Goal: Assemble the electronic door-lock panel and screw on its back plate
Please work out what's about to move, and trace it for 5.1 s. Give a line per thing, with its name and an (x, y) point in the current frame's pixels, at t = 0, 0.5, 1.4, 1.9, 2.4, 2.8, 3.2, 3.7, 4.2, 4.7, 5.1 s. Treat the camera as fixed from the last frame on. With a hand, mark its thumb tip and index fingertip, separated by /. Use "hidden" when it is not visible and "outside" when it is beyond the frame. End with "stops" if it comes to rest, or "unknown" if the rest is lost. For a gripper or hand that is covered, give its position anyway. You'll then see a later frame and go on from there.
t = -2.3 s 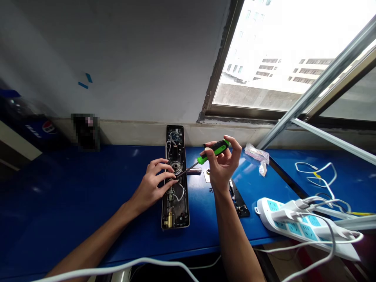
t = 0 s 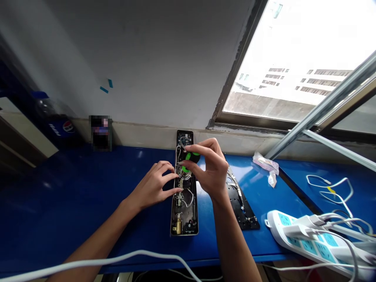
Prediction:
green and black screwdriver: (188, 160) (190, 159) (189, 160) (189, 161) (183, 162) (201, 159) (215, 164) (204, 188) stops
left hand: (180, 189)/(179, 178) (181, 190)/(181, 178) (181, 189)/(180, 177) (182, 189)/(180, 177) (181, 189)/(179, 177) (181, 186)/(181, 173) (188, 176)/(191, 168) (194, 171)/(198, 160) (204, 171)/(207, 169) (200, 166)/(203, 166) (198, 165)/(201, 166)
right hand: (185, 158)/(185, 146) (192, 157)/(190, 140) (197, 155)/(188, 140) (189, 158)/(186, 144) (178, 161)/(176, 151) (200, 156)/(208, 140) (212, 163)/(218, 159) (204, 185)/(203, 180) (218, 174)/(215, 173) (218, 179)/(213, 174) (218, 174)/(214, 166)

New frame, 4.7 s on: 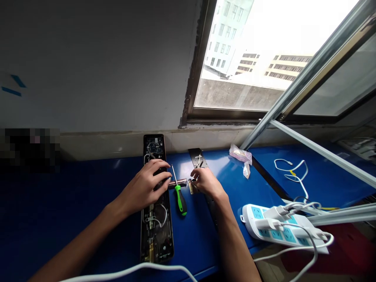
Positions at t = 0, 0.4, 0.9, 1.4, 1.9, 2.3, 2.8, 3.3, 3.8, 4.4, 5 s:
small brass-colored cover plate: (193, 186) (194, 183) (157, 190) (154, 195) stops
white wrapped wiring harness: (200, 161) (200, 161) (200, 161) (200, 161) (200, 161) (200, 161) (201, 167) (200, 166) (178, 178) (189, 171) (184, 170)
left hand: (169, 180)/(173, 178) (167, 180)/(171, 178) (147, 166)/(151, 163) (146, 169)/(151, 166) (150, 175)/(155, 173) (160, 181)/(165, 181) (190, 180)/(191, 183) (186, 170)/(191, 165) (154, 148)/(158, 147) (153, 142)/(156, 142) (153, 148)/(150, 135)
right hand: (195, 182)/(190, 178) (194, 179)/(189, 171) (157, 189)/(148, 174) (155, 191)/(151, 183) (158, 189)/(152, 184) (175, 175)/(172, 178) (203, 167)/(200, 168) (200, 167)/(196, 165) (172, 144)/(166, 139) (161, 147)/(159, 148) (168, 150)/(160, 150)

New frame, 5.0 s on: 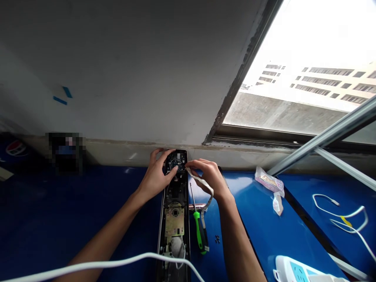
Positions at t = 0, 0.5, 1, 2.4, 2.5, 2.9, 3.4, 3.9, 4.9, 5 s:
white wrapped wiring harness: (209, 197) (208, 199) (201, 197) (202, 216) (202, 216) (213, 216) (221, 205) (215, 204) (164, 156) (166, 157)
black metal back plate: (234, 224) (234, 224) (234, 224) (234, 224) (234, 224) (233, 219) (233, 221) (248, 214) (205, 206) (207, 208)
left hand: (176, 165)/(175, 150) (177, 168)/(175, 152) (177, 169)/(176, 151) (190, 191)/(200, 193) (194, 202)/(202, 207) (220, 208)/(211, 209) (224, 197)/(216, 200) (214, 185)/(207, 188) (153, 145)/(156, 157) (154, 145)/(156, 157)
right hand: (192, 170)/(184, 169) (191, 171)/(183, 171) (190, 172)/(183, 170) (208, 173)/(206, 173) (214, 181)/(214, 179) (224, 203)/(231, 196) (225, 200)/(228, 196) (234, 194)/(234, 189) (201, 173)/(194, 167) (201, 177)/(195, 172)

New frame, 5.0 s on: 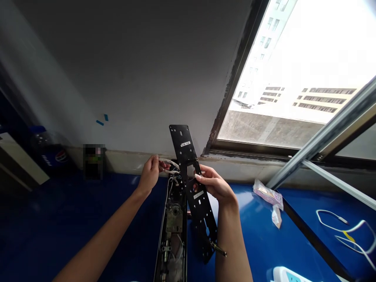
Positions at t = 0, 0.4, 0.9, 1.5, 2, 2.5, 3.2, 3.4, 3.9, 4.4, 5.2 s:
white wrapped wiring harness: (170, 163) (172, 165) (170, 165) (202, 198) (187, 216) (204, 213) (212, 200) (213, 201) (213, 203) stops
black metal back plate: (194, 190) (196, 200) (192, 204) (184, 204) (181, 216) (175, 218) (176, 221) stops
left hand: (162, 153)/(163, 163) (170, 155)/(170, 166) (168, 155)/(168, 167) (168, 170)/(174, 184) (177, 178)/(173, 188) (179, 182)/(174, 190) (180, 191)/(172, 196) (180, 192)/(170, 197) (183, 187)/(182, 181) (182, 186)/(182, 189) (180, 186)/(180, 174)
right hand: (195, 177)/(191, 175) (194, 184)/(192, 184) (192, 191)/(192, 190) (187, 188)/(185, 186) (177, 190)/(183, 183) (185, 180)/(187, 182) (186, 181)/(190, 186) (185, 184)/(191, 185) (185, 186)/(190, 188) (184, 189)/(191, 190) (186, 192)/(191, 191)

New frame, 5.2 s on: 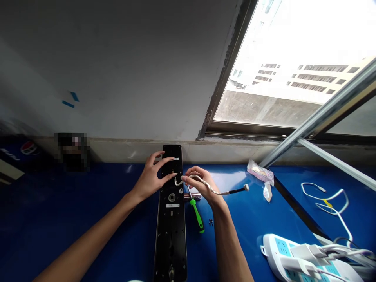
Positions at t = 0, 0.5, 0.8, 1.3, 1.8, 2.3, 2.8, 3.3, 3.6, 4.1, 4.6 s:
green and black screwdriver: (194, 208) (194, 208) (204, 200) (257, 184) (260, 200) (256, 197) (266, 177) (217, 149) (211, 148) (200, 144) (185, 145)
white wrapped wiring harness: (210, 188) (187, 202) stops
left hand: (175, 172)/(174, 160) (182, 186)/(189, 181) (196, 196)/(199, 197) (208, 217)/(211, 221) (210, 225)/(210, 227) (209, 223)/(210, 224) (205, 194)/(206, 195) (186, 183)/(185, 183) (182, 178)/(181, 177) (182, 177)/(183, 170) (181, 178)/(182, 170)
right hand: (181, 178)/(186, 177) (191, 206)/(203, 201) (195, 198)/(199, 192) (248, 172)/(256, 167) (237, 183)/(242, 178) (232, 181)/(239, 178) (240, 158)/(251, 156) (204, 150)/(220, 126) (198, 152)/(219, 136) (190, 156)/(197, 141) (193, 151)/(187, 134)

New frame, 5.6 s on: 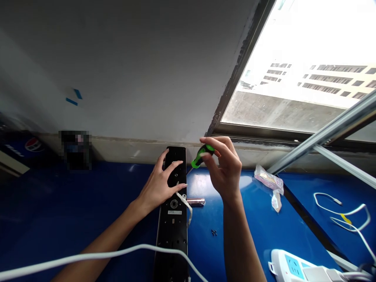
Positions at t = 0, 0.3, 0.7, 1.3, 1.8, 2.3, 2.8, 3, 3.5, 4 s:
green and black screwdriver: (199, 161) (201, 161) (200, 161) (195, 156) (199, 159) (196, 159) (192, 160) (190, 162) (224, 178) (240, 204)
left hand: (184, 184)/(182, 162) (184, 183)/(183, 164) (185, 182)/(182, 164) (182, 181)/(177, 162) (184, 184)/(179, 161) (184, 183)/(182, 162) (185, 183)/(183, 162) (186, 183)/(183, 163) (190, 183)/(189, 164) (216, 238)/(217, 242)
right hand: (203, 154)/(201, 140) (202, 153)/(201, 139) (200, 154)/(198, 142) (199, 155)/(197, 135) (199, 156)/(201, 137) (196, 155)/(195, 139) (191, 159)/(189, 137) (188, 161)/(184, 144) (217, 170)/(220, 150) (238, 189)/(241, 177)

